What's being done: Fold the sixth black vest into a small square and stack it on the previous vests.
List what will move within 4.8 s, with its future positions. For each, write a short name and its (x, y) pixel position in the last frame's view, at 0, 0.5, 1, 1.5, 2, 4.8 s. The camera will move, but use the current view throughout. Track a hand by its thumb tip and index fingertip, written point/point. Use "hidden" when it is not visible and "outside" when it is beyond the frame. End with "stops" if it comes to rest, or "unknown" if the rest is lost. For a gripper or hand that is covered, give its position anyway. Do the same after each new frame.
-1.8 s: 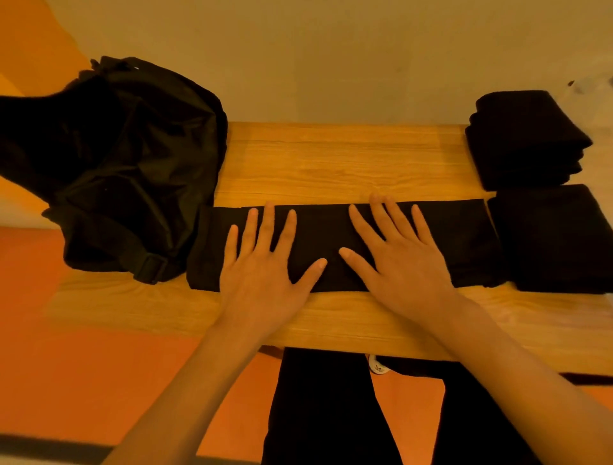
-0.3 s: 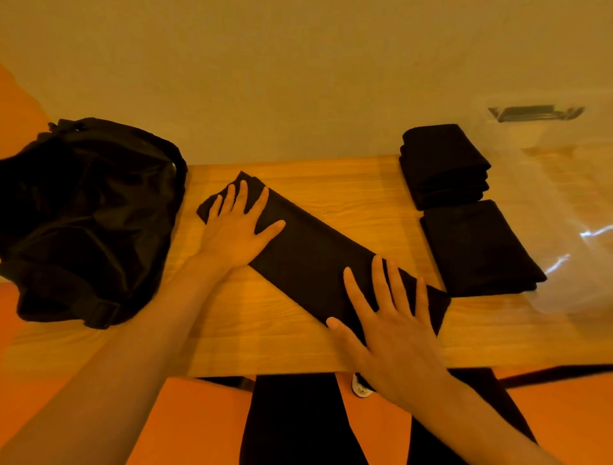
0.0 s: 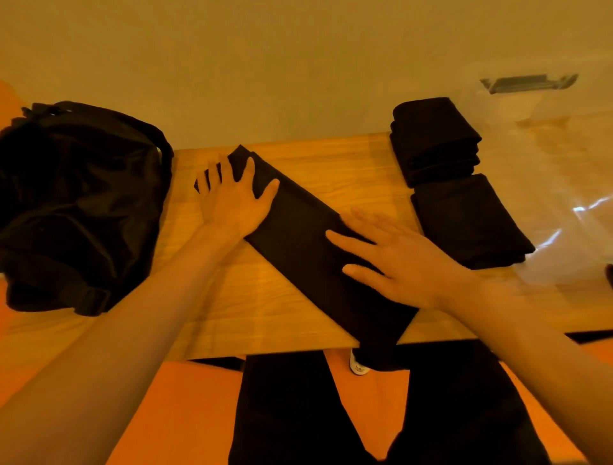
black vest: (308, 246) (316, 236) (330, 242) (331, 243) (332, 234) hidden
left hand: (274, 180)/(247, 159) (295, 163)/(270, 136) (328, 209)/(309, 175) (332, 203)/(318, 165) (358, 165)/(351, 135) unknown
right hand: (346, 268)/(327, 232) (345, 289)/(329, 245) (329, 346)/(322, 280) (298, 359)/(270, 301) (296, 350)/(269, 299) unknown

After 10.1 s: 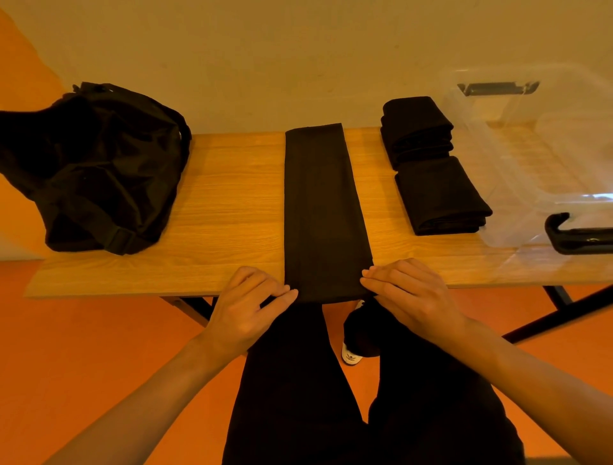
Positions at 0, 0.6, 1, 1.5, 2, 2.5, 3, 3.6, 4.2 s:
black vest: (325, 213) (325, 230) (322, 209) (324, 207) (324, 207) (323, 207) (323, 205) (318, 205) (321, 213)
left hand: (288, 289)/(292, 286) (297, 311)/(302, 300) (293, 214)/(291, 204) (302, 193)/(290, 183) (297, 202)/(300, 183) (292, 205)/(290, 191) (296, 191)/(284, 191) (292, 245)/(278, 230) (288, 233)/(283, 234)
right hand: (372, 285)/(363, 275) (383, 301)/(373, 287) (360, 216)/(354, 216) (346, 194)/(350, 201) (345, 189)/(345, 192) (342, 187)/(344, 185) (347, 184)/(358, 178) (350, 234)/(360, 211) (271, 213)/(279, 199)

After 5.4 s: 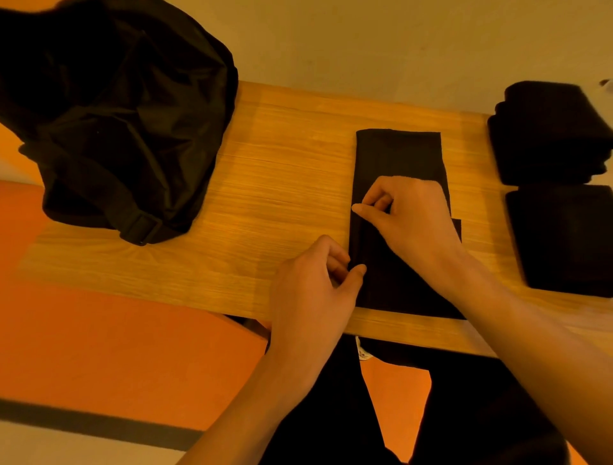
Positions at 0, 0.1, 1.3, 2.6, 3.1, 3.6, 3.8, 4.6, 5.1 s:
black vest: (397, 228) (392, 228) (411, 224) (391, 233) (396, 226) (399, 244) (398, 245) (398, 245) (391, 256)
left hand: (368, 259)/(354, 257) (371, 256)/(354, 258) (405, 272)/(374, 201) (376, 146)/(363, 141) (377, 136)/(376, 110) (340, 193)/(378, 188) (347, 227)/(352, 226) (370, 273)/(347, 288) (386, 192)/(369, 177)
right hand: (352, 203)/(359, 203) (374, 183)/(376, 185) (443, 265)/(445, 212) (413, 145)/(431, 144) (431, 137)/(438, 126) (457, 216)/(437, 196) (458, 240)/(470, 255) (456, 272)/(467, 287) (443, 185)/(462, 173)

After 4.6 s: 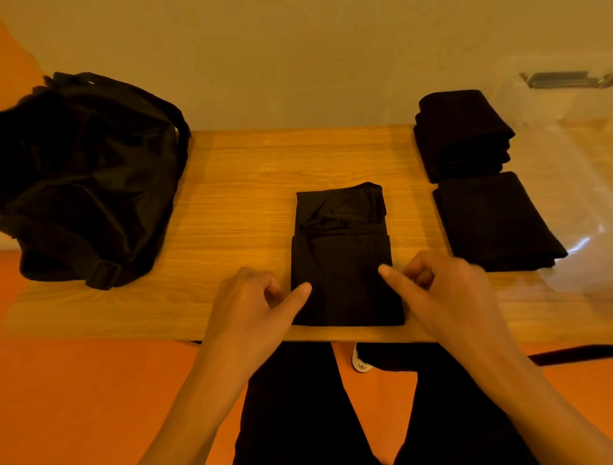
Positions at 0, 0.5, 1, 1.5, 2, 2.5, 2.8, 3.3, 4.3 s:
black vest: (345, 257) (347, 264) (344, 272) (344, 274) (343, 273) (344, 268) stops
left hand: (308, 283)/(290, 300) (321, 209)/(306, 198) (323, 228)/(317, 229) (366, 227)/(369, 189) (344, 228)/(365, 215) (319, 207)/(322, 198) (311, 207)/(300, 228) (299, 214)/(291, 224) (309, 213)/(289, 220)
right hand: (379, 270)/(396, 282) (369, 195)/(386, 182) (375, 223)/(383, 206) (372, 176)/(377, 201) (374, 196)/(387, 223) (379, 205)/(388, 229) (376, 209)/(385, 233) (376, 217)/(388, 241) (375, 212)/(390, 204)

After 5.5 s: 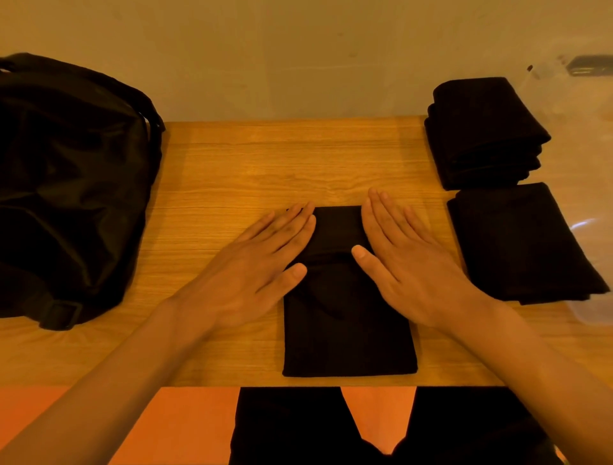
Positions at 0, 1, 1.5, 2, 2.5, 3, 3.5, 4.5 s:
black vest: (345, 292) (345, 292) (345, 292) (345, 292) (344, 294) (351, 311) (342, 257) (335, 269)
left hand: (306, 263)/(315, 217) (332, 277)/(300, 205) (308, 304)/(289, 234) (304, 383)/(312, 348) (299, 374)/(305, 361) (301, 359)/(306, 346) (288, 222)/(288, 221) (328, 250)/(312, 200)
right hand: (360, 248)/(365, 196) (369, 253)/(380, 190) (379, 294)/(378, 230) (386, 378)/(369, 320) (392, 371)/(382, 347) (423, 359)/(400, 333) (373, 209)/(377, 199) (337, 242)/(339, 203)

